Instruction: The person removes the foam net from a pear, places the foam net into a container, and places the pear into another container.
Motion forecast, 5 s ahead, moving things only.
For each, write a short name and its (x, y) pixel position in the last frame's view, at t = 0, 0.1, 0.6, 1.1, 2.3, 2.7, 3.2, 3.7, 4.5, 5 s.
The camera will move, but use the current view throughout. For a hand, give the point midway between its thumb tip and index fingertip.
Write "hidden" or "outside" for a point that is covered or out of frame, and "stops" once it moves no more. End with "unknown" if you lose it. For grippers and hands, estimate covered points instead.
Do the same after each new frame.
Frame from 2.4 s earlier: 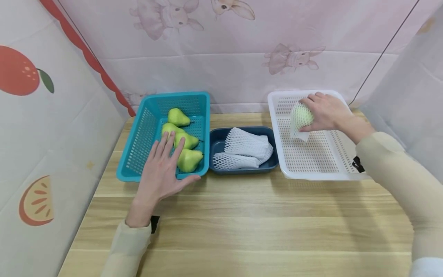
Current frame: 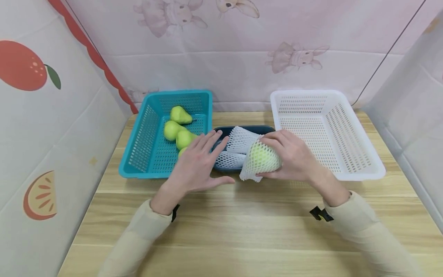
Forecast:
green pear: (263, 157) (261, 159) (255, 166) (251, 168) (247, 163) (247, 166) (247, 168) stops
white foam net: (260, 160) (258, 162) (253, 168) (251, 170) (247, 167) (246, 169) (247, 172) (250, 170) (252, 173) (254, 173)
left hand: (228, 160) (230, 161) (244, 167) (249, 168) (244, 166) (242, 168) (242, 171) stops
right hand: (256, 159) (254, 161) (248, 168) (243, 171) (254, 164) (255, 169) (252, 170) (252, 168) (251, 173) (254, 170)

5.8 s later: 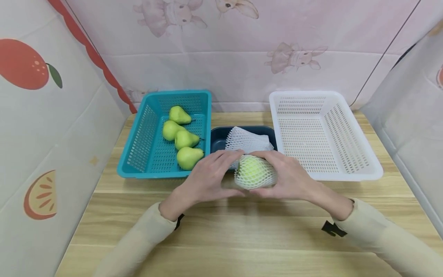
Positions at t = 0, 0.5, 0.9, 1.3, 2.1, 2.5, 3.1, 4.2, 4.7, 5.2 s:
green pear: (253, 170) (258, 171) (255, 172) (252, 172) (246, 173) (239, 175) (218, 165) (190, 160) (189, 160) (183, 156)
white foam net: (255, 172) (260, 172) (258, 174) (254, 175) (253, 175) (251, 175) (254, 155) (251, 117) (248, 121) (250, 123)
left hand: (241, 175) (230, 170) (236, 171) (238, 174) (237, 175) (232, 176) (211, 168) (183, 160) (182, 161) (176, 158)
right hand: (248, 174) (252, 174) (250, 175) (246, 176) (247, 175) (248, 175) (255, 157) (250, 120) (248, 122) (254, 121)

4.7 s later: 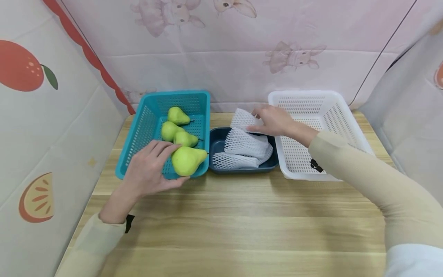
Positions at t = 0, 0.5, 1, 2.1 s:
green pear: (188, 161) (182, 157) (176, 155) (162, 150)
left hand: (181, 162) (175, 159) (171, 157) (157, 149)
right hand: (247, 122) (253, 121) (262, 127) (281, 162)

